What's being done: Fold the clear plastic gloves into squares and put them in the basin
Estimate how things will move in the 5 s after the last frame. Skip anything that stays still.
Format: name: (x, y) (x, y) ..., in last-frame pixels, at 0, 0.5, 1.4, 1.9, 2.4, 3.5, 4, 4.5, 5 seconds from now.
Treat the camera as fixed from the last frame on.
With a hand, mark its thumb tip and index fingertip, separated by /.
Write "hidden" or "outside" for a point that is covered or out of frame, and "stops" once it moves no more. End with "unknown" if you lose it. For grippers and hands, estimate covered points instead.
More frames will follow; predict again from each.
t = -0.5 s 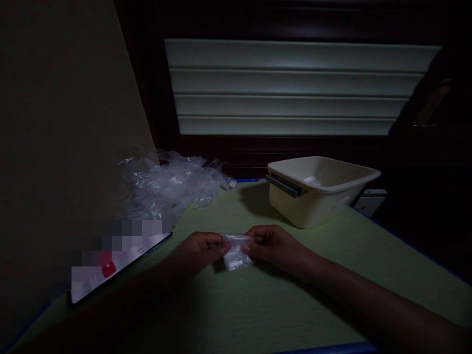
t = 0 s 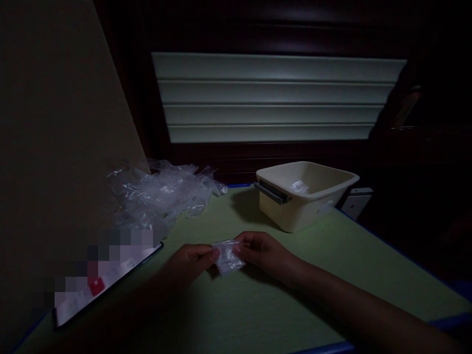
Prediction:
small folded clear plastic glove: (229, 256) (241, 230) (283, 186) (279, 193) (283, 192) (284, 186) (284, 186) hidden hidden
loose clear plastic glove: hidden hidden hidden hidden hidden (186, 191) (199, 197) (226, 239) (236, 250)
right hand: (231, 248)/(233, 253) (248, 225)/(243, 230) (276, 184)/(275, 184) (273, 197)/(270, 196) (274, 190)/(272, 190) (178, 179)/(178, 173) (217, 177)/(213, 182) (248, 213)/(249, 221) (245, 218)/(242, 221)

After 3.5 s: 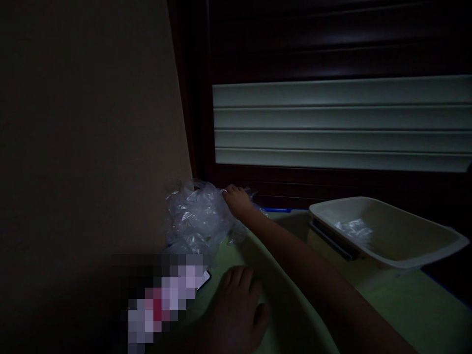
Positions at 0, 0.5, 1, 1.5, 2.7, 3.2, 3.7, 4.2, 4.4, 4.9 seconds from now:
loose clear plastic glove: (227, 211) (251, 231) (276, 282) (288, 300) (284, 296) (277, 300) (283, 305) (287, 298) (294, 292) (286, 311)
left hand: (262, 307)/(263, 293) (262, 305)/(263, 290) (253, 285)/(248, 255) (269, 312)/(269, 293) (264, 296)/(264, 304) unknown
right hand: (221, 200)/(221, 192) (271, 212)/(267, 217) (304, 258)/(305, 268) (299, 262)/(295, 263) (309, 257)/(304, 249) (300, 310)/(301, 311) (299, 278)/(301, 291) (301, 269)/(299, 274) (308, 257)/(300, 257) (293, 267)/(296, 272)

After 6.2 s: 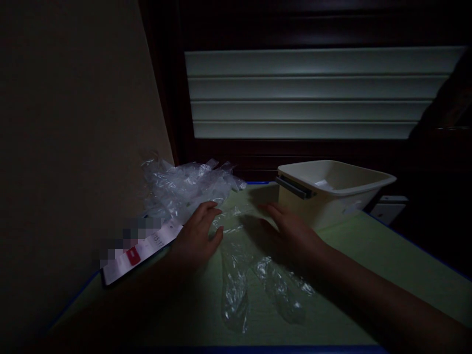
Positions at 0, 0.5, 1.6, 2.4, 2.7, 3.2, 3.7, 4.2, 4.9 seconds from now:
loose clear plastic glove: (251, 256) (251, 258) (252, 259) (249, 251) (250, 249) (255, 249) (247, 244) (252, 249) (257, 250)
left hand: (225, 230)/(227, 214) (237, 260)/(234, 230) (242, 260)/(224, 225) (230, 238)/(229, 220) (232, 248)/(232, 227) (232, 247)/(232, 227) (231, 248)/(231, 227) (228, 239)/(234, 225) (232, 248)/(238, 236)
right hand: (260, 224)/(252, 210) (253, 260)/(248, 228) (246, 224)/(246, 210) (259, 246)/(255, 223) (264, 246)/(261, 222) (288, 248)/(281, 220) (250, 269)/(243, 228) (275, 269)/(255, 226) (272, 252)/(259, 222)

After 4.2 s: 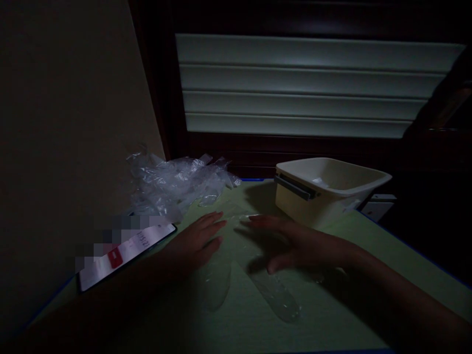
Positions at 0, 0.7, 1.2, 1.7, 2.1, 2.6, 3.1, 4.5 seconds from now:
loose clear plastic glove: (245, 250) (250, 251) (248, 250) (251, 250) (251, 250) (250, 251) (248, 251) (255, 273)
left hand: (220, 239)/(226, 224) (223, 249)/(230, 236) (220, 248)/(228, 243) (209, 254)/(223, 253) (226, 251)/(220, 260) (226, 248)/(223, 250) (226, 249)/(224, 247) (217, 236)/(217, 233)
right hand: (267, 272)/(248, 226) (265, 253)/(252, 222) (242, 289)/(234, 296) (243, 250)/(243, 258) (243, 247)/(243, 234) (251, 251)/(245, 256) (257, 252)/(237, 239) (251, 263)/(230, 262)

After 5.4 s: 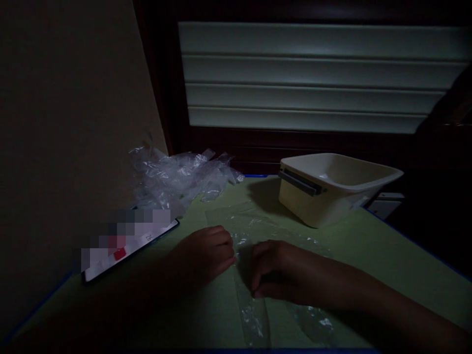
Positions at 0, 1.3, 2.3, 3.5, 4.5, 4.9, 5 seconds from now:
loose clear plastic glove: (260, 269) (266, 275) (268, 277) (266, 276) (260, 274) stops
left hand: (236, 258)/(230, 265) (240, 256)/(232, 269) (239, 267)/(228, 278) (240, 274)/(233, 271) (244, 276)/(243, 278) stops
right hand: (256, 299)/(255, 306) (249, 265)/(248, 261) (250, 282)/(243, 272) (250, 257)/(252, 260) (260, 247)/(257, 257) (261, 254)/(255, 259) (260, 250)/(255, 255)

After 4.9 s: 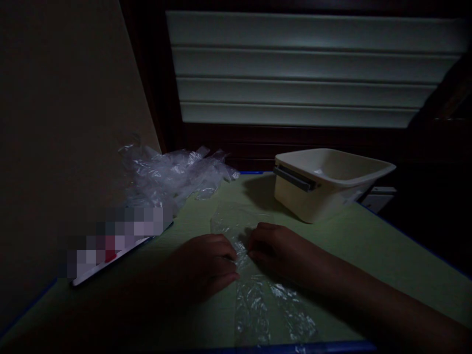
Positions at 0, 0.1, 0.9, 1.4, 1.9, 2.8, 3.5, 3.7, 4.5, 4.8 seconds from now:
loose clear plastic glove: (255, 271) (257, 272) (256, 263) (256, 262) (255, 259) (255, 259) stops
left hand: (237, 275)/(235, 278) (238, 274)/(236, 277) (234, 270)/(236, 278) (235, 270)/(234, 279) (233, 273)/(238, 275) (237, 268)/(233, 278) (241, 274)/(235, 278) (241, 276)/(232, 281) (233, 266)/(246, 261) (232, 262)/(243, 244)
right hand: (256, 251)/(250, 256) (255, 247)/(250, 253) (262, 287)/(253, 286) (273, 308)/(268, 308) (273, 295)/(269, 307) (261, 314)/(252, 279) (249, 255)/(242, 241) (248, 256)/(243, 216) (248, 271)/(249, 276) (248, 274)/(249, 278)

